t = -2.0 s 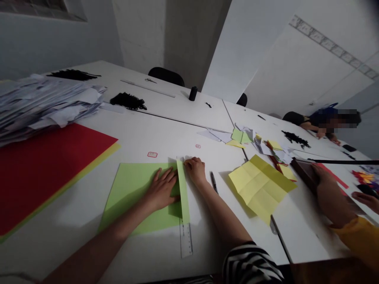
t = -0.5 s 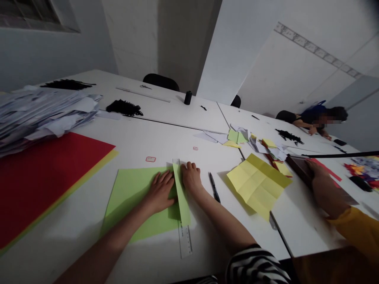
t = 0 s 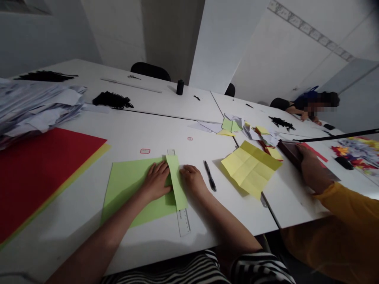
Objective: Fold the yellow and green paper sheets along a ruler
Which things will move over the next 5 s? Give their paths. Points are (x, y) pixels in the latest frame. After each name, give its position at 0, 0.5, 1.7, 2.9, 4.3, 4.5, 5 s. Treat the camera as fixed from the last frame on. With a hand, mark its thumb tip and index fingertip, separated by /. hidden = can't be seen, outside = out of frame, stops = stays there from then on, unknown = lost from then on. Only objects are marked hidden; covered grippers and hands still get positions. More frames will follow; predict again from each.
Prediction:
clear plastic ruler: (180, 204) (181, 204) (180, 204) (179, 205) (180, 205) (180, 205) (178, 191)
left hand: (169, 185)/(173, 168) (168, 185)/(173, 169) (167, 185)/(172, 169) (164, 186)/(169, 171) (168, 185)/(173, 169) (167, 185)/(172, 170) (175, 184)/(184, 179)
right hand: (184, 175)/(179, 172) (188, 189)/(183, 186) (196, 205)/(188, 202) (181, 160)/(176, 158) (194, 209)/(187, 209) (198, 219)/(189, 220) (197, 163)/(193, 161)

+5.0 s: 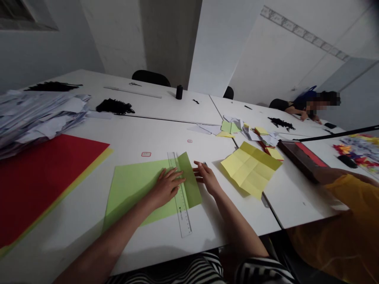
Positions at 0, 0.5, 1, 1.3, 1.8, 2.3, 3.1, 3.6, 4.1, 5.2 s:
light green paper sheet: (153, 191) (155, 191) (162, 191) (164, 191) (166, 189) (166, 189) (166, 191) stops
clear plastic ruler: (179, 192) (177, 192) (161, 197) (164, 195) (167, 195) (167, 195) (166, 196) stops
left hand: (176, 186)/(185, 181) (174, 185)/(177, 174) (159, 190)/(162, 176) (163, 190)/(163, 175) (165, 190)/(165, 176) (165, 190)/(165, 175) (164, 192)/(164, 176) stops
right hand: (197, 165)/(193, 163) (194, 172)/(193, 162) (198, 171)/(197, 161) stops

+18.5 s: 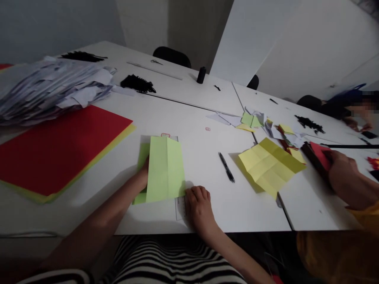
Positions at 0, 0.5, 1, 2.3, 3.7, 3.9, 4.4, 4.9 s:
light green paper sheet: hidden hidden (167, 171) (198, 166) stops
right hand: (191, 199)/(185, 192) (195, 208)/(187, 201) (191, 187)/(190, 176) (225, 179)/(217, 186) (224, 179)/(217, 188) (225, 179)/(218, 188) (226, 180)/(218, 188) (227, 180)/(218, 183)

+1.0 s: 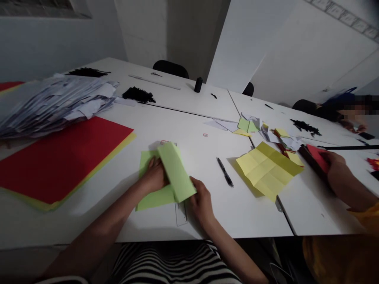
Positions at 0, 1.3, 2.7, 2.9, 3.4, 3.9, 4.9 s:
light green paper sheet: (167, 177) (197, 172) (195, 174) (196, 174) (196, 172) (197, 172) (188, 175)
right hand: (191, 192)/(189, 181) (224, 184)/(217, 191) (223, 184)/(216, 193) (223, 184)/(217, 193) (224, 184)/(217, 192) (225, 184)/(217, 188) (206, 180)/(201, 168)

